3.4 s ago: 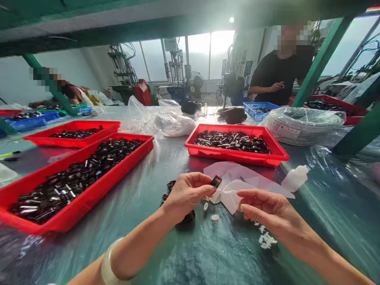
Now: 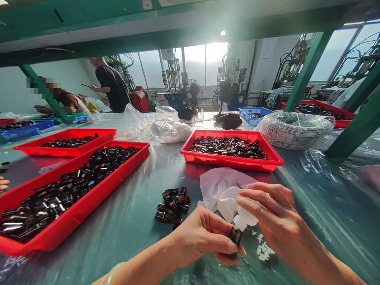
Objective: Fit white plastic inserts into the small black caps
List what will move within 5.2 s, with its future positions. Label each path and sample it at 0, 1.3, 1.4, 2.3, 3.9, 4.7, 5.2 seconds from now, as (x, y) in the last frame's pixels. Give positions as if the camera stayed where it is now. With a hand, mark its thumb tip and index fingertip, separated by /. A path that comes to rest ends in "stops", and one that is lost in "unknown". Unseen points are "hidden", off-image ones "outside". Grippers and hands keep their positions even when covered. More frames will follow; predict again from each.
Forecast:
white glue bottle: (246, 215) (248, 218) (248, 218) (251, 223) (292, 182) (289, 184) (289, 184)
small black cap: (234, 241) (235, 246) (235, 246) (235, 246) (227, 228) (209, 198) (220, 213)
left hand: (242, 248)/(249, 249) (243, 253)/(252, 258) (242, 253)/(251, 258) (242, 253)/(248, 257) (233, 228)/(240, 232) (214, 194)/(218, 196) (226, 217)/(232, 211)
right hand: (259, 205)/(238, 203) (259, 209)/(239, 205) (258, 210)/(239, 206) (259, 219)/(242, 213) (278, 173)/(304, 165) (217, 239)/(206, 241) (236, 220)/(229, 226)

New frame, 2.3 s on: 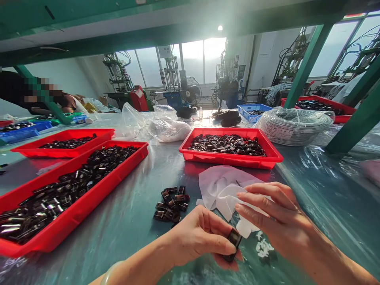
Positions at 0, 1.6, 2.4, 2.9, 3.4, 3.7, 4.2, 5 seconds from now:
white glue bottle: (248, 221) (290, 178) stops
small black cap: (233, 244) (225, 226) (207, 197) (218, 211) (227, 222) (224, 222) (226, 227) (226, 232)
white plastic insert: hidden hidden hidden (228, 217) (238, 207) (235, 210) (229, 216) (227, 223)
left hand: (240, 251)/(247, 254) (231, 226)/(238, 229) (212, 192)/(216, 194) (224, 215)/(230, 209) (241, 248)/(236, 222) (244, 244)/(224, 227) (246, 247)/(225, 235) (247, 255)/(225, 243)
right hand: (257, 216)/(240, 211) (277, 170)/(303, 161) (216, 237)/(205, 239) (235, 218)/(227, 223) (240, 213)/(238, 205) (240, 220)/(238, 212) (233, 222)/(230, 221) (232, 232)/(226, 227)

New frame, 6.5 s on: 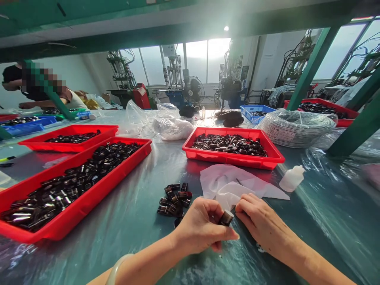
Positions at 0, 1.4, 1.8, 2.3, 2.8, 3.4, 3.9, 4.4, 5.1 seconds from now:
small black cap: (226, 219) (229, 225) (228, 229) (229, 231) (226, 228) (227, 230) hidden hidden hidden
white plastic insert: hidden (234, 221) (235, 226) (235, 230) (232, 224) (233, 226) hidden hidden hidden
left hand: (241, 235)/(220, 226) (237, 239)/(222, 234) (240, 246)/(224, 239) (243, 249)/(226, 243) (241, 245)/(221, 240) (243, 252)/(223, 238) (229, 208)/(224, 207) (184, 183)/(185, 182) (186, 193)/(192, 187)
right hand: (238, 208)/(242, 220) (235, 215)/(239, 230) (234, 216)/(241, 231) (233, 223)/(234, 228) (231, 218)/(234, 226) (226, 232)/(229, 233) (259, 175)/(254, 164) (240, 195)/(233, 195) (234, 203)/(239, 218)

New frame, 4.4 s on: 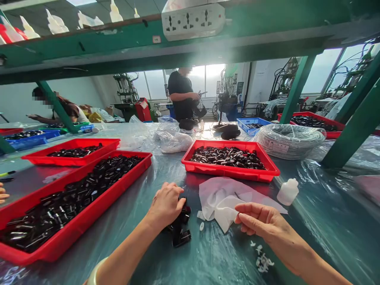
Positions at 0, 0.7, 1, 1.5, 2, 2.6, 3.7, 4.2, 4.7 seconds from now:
small black cap: hidden hidden hidden hidden hidden hidden (212, 211) (213, 212) (217, 220)
left hand: (184, 197)/(186, 196) (186, 208)/(193, 202) (192, 203)/(194, 195) (194, 189)/(187, 206) (203, 199)/(187, 215) (187, 211)/(186, 217) (209, 192)/(213, 205) (219, 209)/(218, 209) (226, 220)/(225, 217)
right hand: (238, 211)/(232, 210) (232, 219)/(239, 234) (233, 217)/(250, 250) (234, 215)/(257, 249) (231, 219)/(257, 251) (232, 221)/(258, 251) (232, 225)/(251, 256) (275, 185)/(298, 169) (275, 188)/(279, 186)

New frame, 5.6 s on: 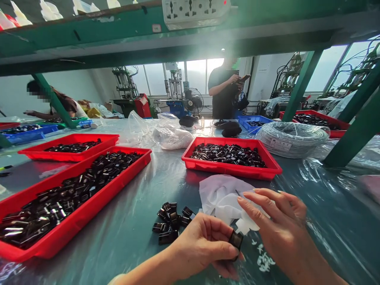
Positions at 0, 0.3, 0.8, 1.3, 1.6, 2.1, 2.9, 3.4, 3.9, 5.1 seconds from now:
white glue bottle: (249, 219) (249, 222) (250, 224) (251, 227) (252, 228) (253, 225) (248, 225) (250, 227) (252, 229) (251, 230)
small black cap: (235, 243) (236, 245) (236, 244) (236, 246) (237, 248) (240, 248) (237, 249) (237, 250) (237, 249) (237, 253)
left hand: (245, 254)/(247, 250) (246, 256)/(247, 258) (246, 254)/(249, 257) (245, 255)/(247, 257) (244, 259)/(248, 259) (244, 269)/(241, 247) (252, 278)/(231, 254) (252, 278)/(230, 254) (248, 275)/(228, 250) (253, 283)/(231, 256)
right hand: (261, 210)/(238, 202) (260, 212)/(237, 206) (264, 211)/(240, 208) (262, 211)/(240, 211) (259, 213)/(239, 213) (263, 209)/(242, 208) (268, 214)/(239, 208) (262, 214)/(239, 209) (260, 215)/(241, 212) (263, 214)/(240, 214)

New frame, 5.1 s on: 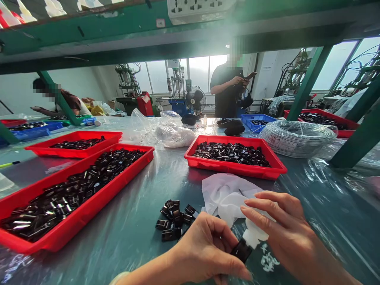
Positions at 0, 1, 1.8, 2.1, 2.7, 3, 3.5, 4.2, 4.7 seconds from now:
white glue bottle: (256, 230) hidden (292, 190) stops
small black cap: (241, 252) (220, 212) (208, 198) (213, 204) (229, 231) (231, 234) (231, 236) (230, 239) (230, 241)
white plastic insert: hidden hidden hidden hidden (239, 220) (239, 218) (233, 226) (233, 231) (232, 233)
left hand: (259, 283)/(235, 254) (235, 224)/(225, 217) (220, 207)/(214, 205) (224, 215)/(218, 212) (241, 245)/(234, 242) (242, 250)/(232, 247) (244, 250)/(238, 248) (244, 252)/(232, 254) (242, 256)/(228, 257)

